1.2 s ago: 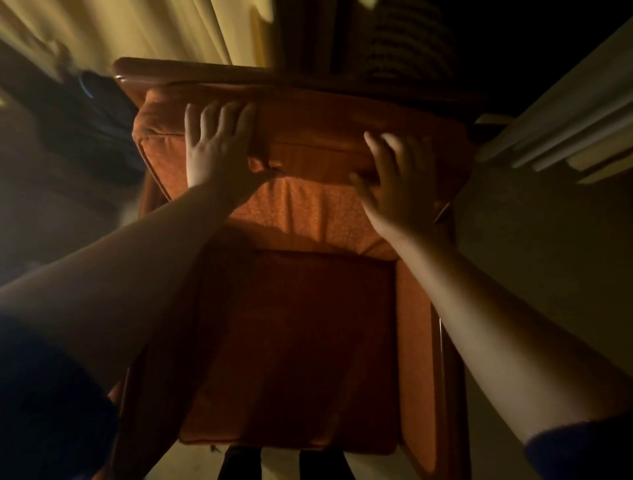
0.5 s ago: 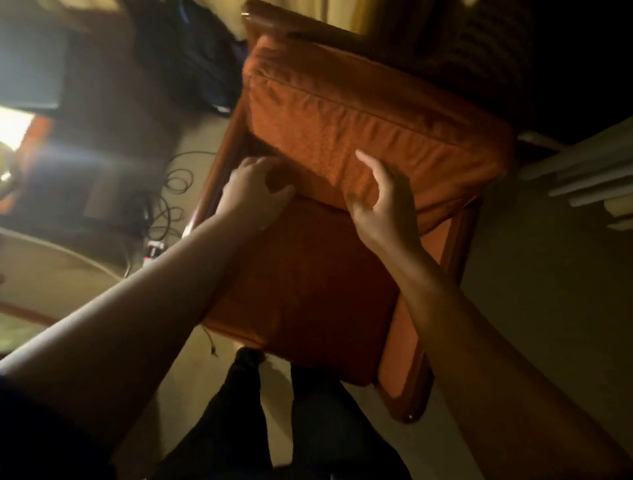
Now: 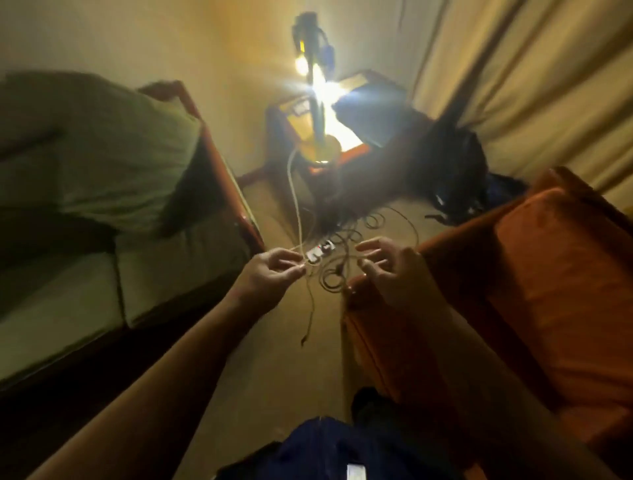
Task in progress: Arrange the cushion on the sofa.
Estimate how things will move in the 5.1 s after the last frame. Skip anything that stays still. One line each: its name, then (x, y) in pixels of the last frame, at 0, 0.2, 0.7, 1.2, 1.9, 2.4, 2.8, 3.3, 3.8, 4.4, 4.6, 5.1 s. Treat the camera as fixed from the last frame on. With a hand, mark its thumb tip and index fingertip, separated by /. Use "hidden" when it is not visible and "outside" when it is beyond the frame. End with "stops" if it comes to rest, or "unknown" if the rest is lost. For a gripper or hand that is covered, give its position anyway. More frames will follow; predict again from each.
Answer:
green patterned cushion: hidden outside outside outside outside outside outside outside outside outside outside (1, 236)
left hand: (305, 270)/(305, 264) (112, 318)/(111, 312) outside outside outside outside outside outside outside outside outside outside
right hand: (361, 257)/(357, 249) (184, 288)/(188, 283) outside outside outside outside outside outside outside outside outside outside

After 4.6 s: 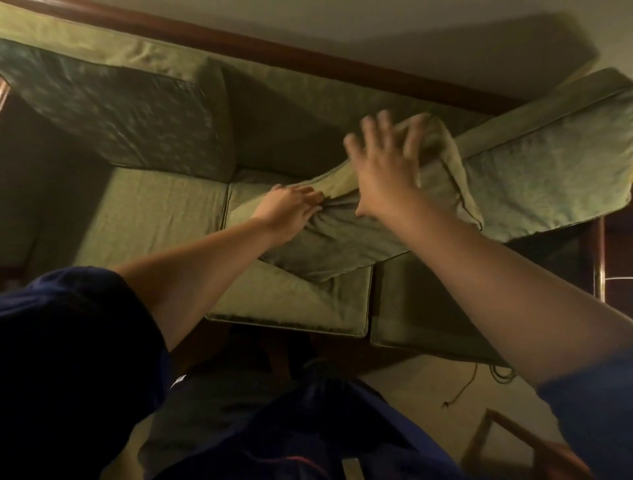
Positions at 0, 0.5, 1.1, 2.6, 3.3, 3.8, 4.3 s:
green patterned cushion: (356, 208) (375, 216) (315, 143) (284, 136) stops
green patterned cushion: (544, 163) (544, 163) (544, 163) (553, 170) (560, 199) (581, 143) (512, 172)
left hand: (319, 203)/(322, 199) (329, 211)/(336, 183) (284, 122)/(301, 101) (493, 160)/(481, 137) (529, 223)/(514, 173) (568, 147)/(594, 82) (486, 160)/(492, 127)
right hand: (360, 207)/(358, 139) (397, 203)/(388, 188) (331, 144)/(346, 130) (552, 155)/(565, 113) (599, 198)/(629, 191) outside (574, 189)/(582, 149)

